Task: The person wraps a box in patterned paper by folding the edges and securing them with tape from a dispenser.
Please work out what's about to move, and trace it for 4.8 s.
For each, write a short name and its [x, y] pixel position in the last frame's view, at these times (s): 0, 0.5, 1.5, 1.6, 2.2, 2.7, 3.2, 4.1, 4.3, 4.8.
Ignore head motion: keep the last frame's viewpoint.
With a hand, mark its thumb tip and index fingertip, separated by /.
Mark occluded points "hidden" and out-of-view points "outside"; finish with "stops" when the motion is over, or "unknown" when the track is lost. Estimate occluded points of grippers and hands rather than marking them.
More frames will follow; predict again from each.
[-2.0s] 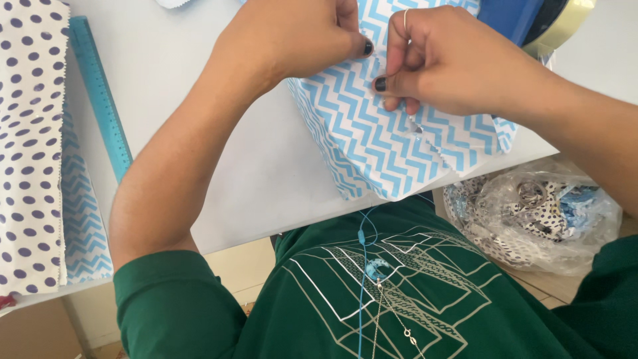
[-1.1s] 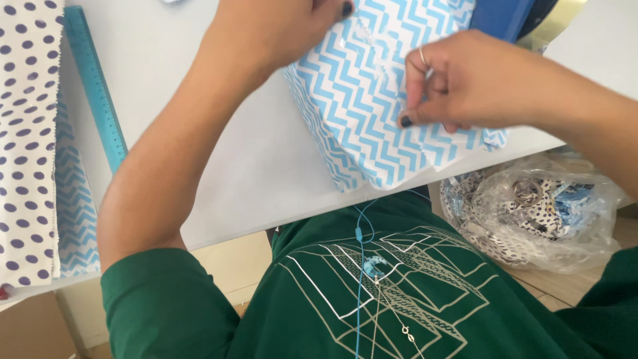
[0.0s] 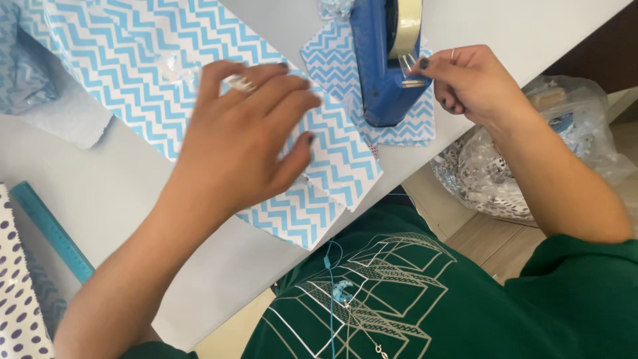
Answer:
piece of clear tape: [409, 64] [406, 98] [318, 92] [292, 90] [271, 109] [280, 116] [264, 118] [236, 123] stops
piece of clear tape: hidden hidden hidden hidden hidden hidden [413, 72] [405, 104] stops
left hand: [311, 135]/[315, 105] [400, 134]/[401, 113] [287, 94]/[275, 98] [248, 86]/[243, 85] [236, 107]/[227, 101] [249, 103]/[251, 108] [339, 91]/[295, 74] [388, 98]/[362, 82] [384, 99]/[361, 86] [389, 104]/[357, 88]
right hand: [425, 61]/[415, 71] [415, 98]/[422, 119] [327, 98]/[320, 101] [301, 107]/[289, 103] [269, 112]/[245, 77] [301, 127]/[308, 113] [432, 56]/[438, 88] [408, 114]/[408, 113] [405, 114]/[416, 102] [416, 110]/[453, 95]

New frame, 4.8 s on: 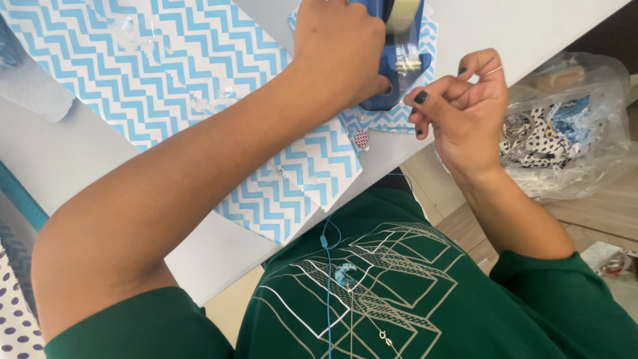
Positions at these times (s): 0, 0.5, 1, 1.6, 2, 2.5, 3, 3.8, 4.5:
box wrapped in blue chevron paper: [191, 92] [191, 92] [191, 92] [191, 92] [191, 92] [191, 92] [207, 164] [220, 129] [226, 123]
piece of clear tape: [408, 85] [365, 125] [324, 116] [218, 124] [211, 140] [210, 161] [210, 161] [232, 180] [235, 173]
left hand: [390, 82]/[355, 62] [350, 42]/[357, 45] [270, 107]/[273, 111] [218, 189]/[196, 146] [252, 211]/[211, 137] [162, 236]/[138, 157] [141, 306]/[143, 197] [48, 77]/[18, 33] [54, 24]/[41, 24]
right hand: [418, 92]/[462, 76] [374, 120]/[401, 108] [351, 115]/[377, 104] [229, 106]/[214, 98] [270, 73]/[263, 46] [314, 114]/[288, 62] [318, 148]/[295, 117] outside [117, 3]/outside

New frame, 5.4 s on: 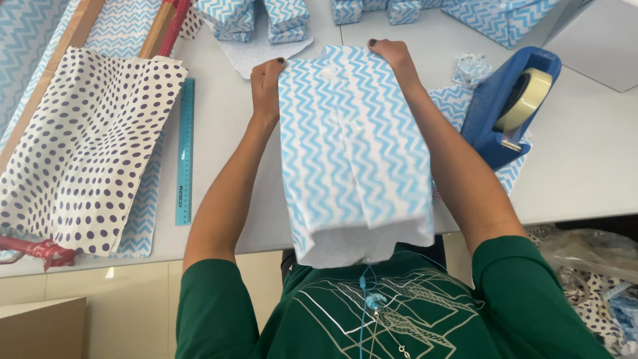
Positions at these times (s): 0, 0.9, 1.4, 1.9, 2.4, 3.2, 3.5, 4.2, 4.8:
box wrapped in blue chevron paper: [354, 155] [344, 154] [341, 141] [342, 143] [366, 168] [367, 167] [365, 176] [367, 197] [359, 185]
left hand: [282, 63]/[271, 84] [329, 230]/[263, 143] [321, 199]/[318, 182] [276, 158]/[289, 149] [328, 153]/[336, 122] [335, 130]/[323, 121] [310, 128]/[332, 100] [314, 144]/[343, 112] [330, 184]/[348, 162]
right hand: [371, 51]/[382, 53] [387, 185]/[389, 111] [392, 181]/[388, 181] [406, 116]/[405, 108] [385, 138]/[377, 114] [331, 56]/[332, 54] [406, 121]/[379, 2] [406, 123]/[366, 122] [413, 184]/[373, 175]

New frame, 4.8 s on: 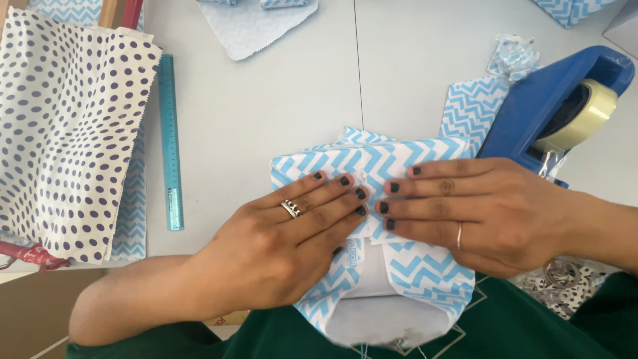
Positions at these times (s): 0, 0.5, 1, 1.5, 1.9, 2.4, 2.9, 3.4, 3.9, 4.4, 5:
box wrapped in blue chevron paper: [374, 219] [377, 213] [381, 203] [384, 200] [388, 184] [397, 160] [398, 156] [397, 153] [397, 154] [396, 151] [398, 161]
piece of clear tape: hidden hidden hidden hidden hidden [587, 166] [556, 202] [557, 180] [539, 186] [534, 183] [511, 207]
left hand: [342, 247]/[365, 216] [348, 257]/[349, 211] [343, 215]/[361, 211] [424, 323]/[409, 235] [404, 230]/[413, 229] [386, 211]/[402, 207] [392, 208]/[403, 201] [382, 209]/[401, 200] [386, 208]/[398, 201] [388, 209]/[398, 201] [386, 213]/[405, 205]
right hand: [440, 241]/[393, 224] [424, 264]/[427, 212] [421, 213]/[406, 201] [424, 216]/[406, 191] [622, 178]/[610, 166] [602, 165]/[590, 180] [569, 223]/[559, 238] [571, 189]/[557, 199] [541, 196]/[537, 191] [537, 188]/[556, 192] [521, 207]/[531, 211]

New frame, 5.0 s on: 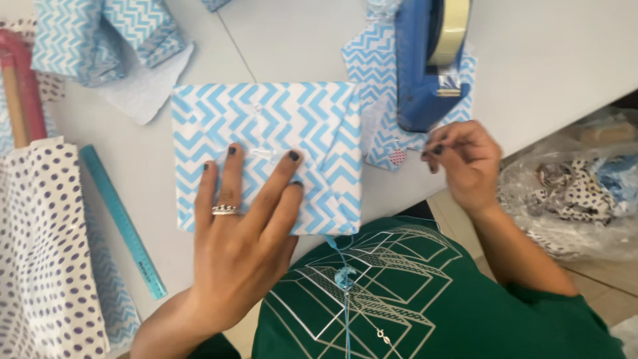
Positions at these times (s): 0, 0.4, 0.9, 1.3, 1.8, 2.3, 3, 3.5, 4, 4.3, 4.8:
box wrapped in blue chevron paper: [267, 160] [275, 154] [277, 158] [276, 156] [297, 148] [261, 155] [232, 182] [220, 169] [236, 165] [234, 155] [231, 156]
piece of clear tape: [427, 148] [339, 134] [291, 151] [294, 136] [303, 146] hidden hidden hidden hidden hidden hidden
left hand: [282, 208]/[291, 195] [273, 196]/[299, 188] [293, 187]/[290, 190] [267, 185]/[293, 192] [186, 192]/[232, 170] [236, 292]/[171, 191] [174, 231]/[185, 173] [101, 225]/[61, 201] outside [33, 230]/[109, 116] [195, 297]/[110, 175]
right hand: [435, 143]/[444, 144] [351, 109]/[346, 90] [292, 136]/[288, 134] [306, 147]/[288, 127] [386, 125]/[373, 140] [325, 202]/[346, 106] [280, 227]/[222, 158] [308, 167]/[338, 67] [331, 175]/[363, 73] [173, 109]/outside [378, 115]/outside

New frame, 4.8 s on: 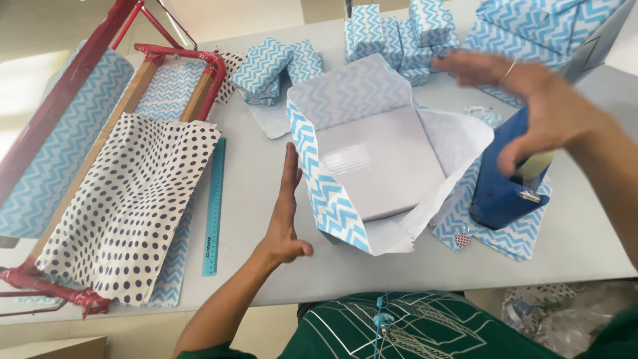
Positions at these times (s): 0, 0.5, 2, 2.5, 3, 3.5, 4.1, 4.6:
left hand: [309, 249]/[288, 150] [360, 233]/[322, 160] [347, 233]/[362, 169] [354, 225]/[365, 173] [359, 226]/[355, 198] [376, 221]/[368, 208] [378, 211]/[372, 201] [365, 196]/[375, 189]
right hand: [488, 175]/[444, 67] [404, 212]/[399, 155] [414, 224]/[375, 149] [384, 191]/[375, 189] [424, 213]/[413, 184] [409, 216]/[400, 203] [392, 203]/[411, 177] [408, 128]/[410, 83]

